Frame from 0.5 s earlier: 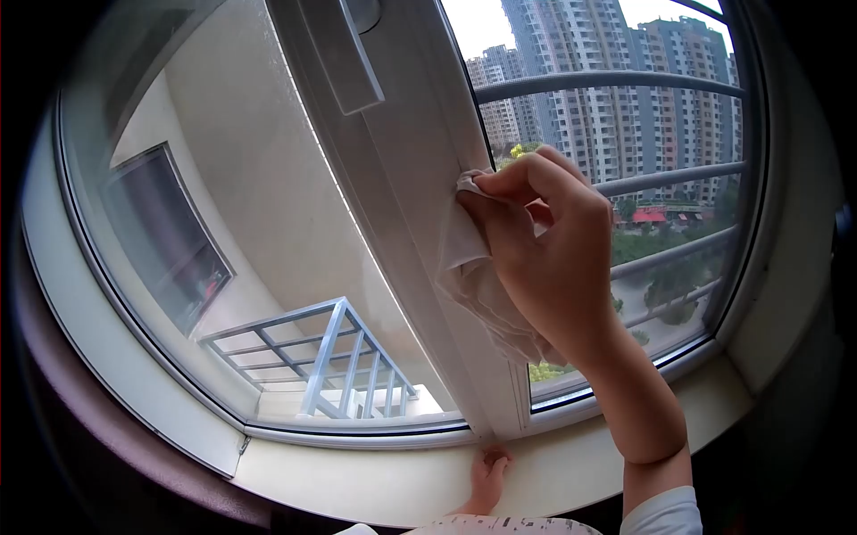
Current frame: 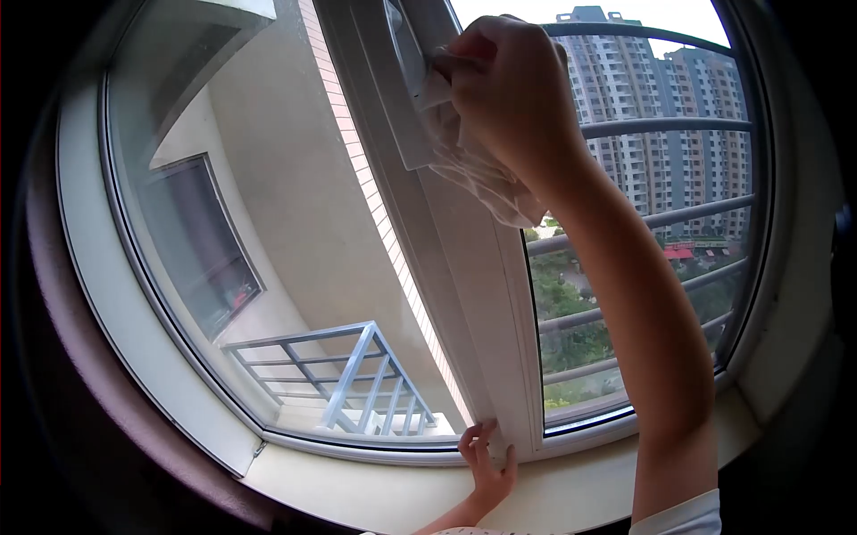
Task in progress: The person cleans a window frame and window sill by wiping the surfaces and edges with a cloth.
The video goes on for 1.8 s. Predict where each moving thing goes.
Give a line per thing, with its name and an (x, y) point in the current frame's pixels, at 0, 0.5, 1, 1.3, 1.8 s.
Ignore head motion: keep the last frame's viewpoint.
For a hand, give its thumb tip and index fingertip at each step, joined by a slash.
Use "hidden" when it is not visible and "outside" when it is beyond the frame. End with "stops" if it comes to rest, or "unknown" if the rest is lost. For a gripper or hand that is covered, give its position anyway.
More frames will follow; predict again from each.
white cloth: (475, 158) (479, 167) (484, 157) (525, 402) (533, 458)
left hand: (511, 448)/(490, 424) (517, 462)/(508, 442) (512, 473)/(508, 454) (515, 472)/(507, 450) (515, 476)/(498, 450)
right hand: (457, 61)/(461, 64) (454, 69)/(459, 65) (455, 66)/(462, 73) (532, 375)/(534, 377) (540, 452)/(541, 450)

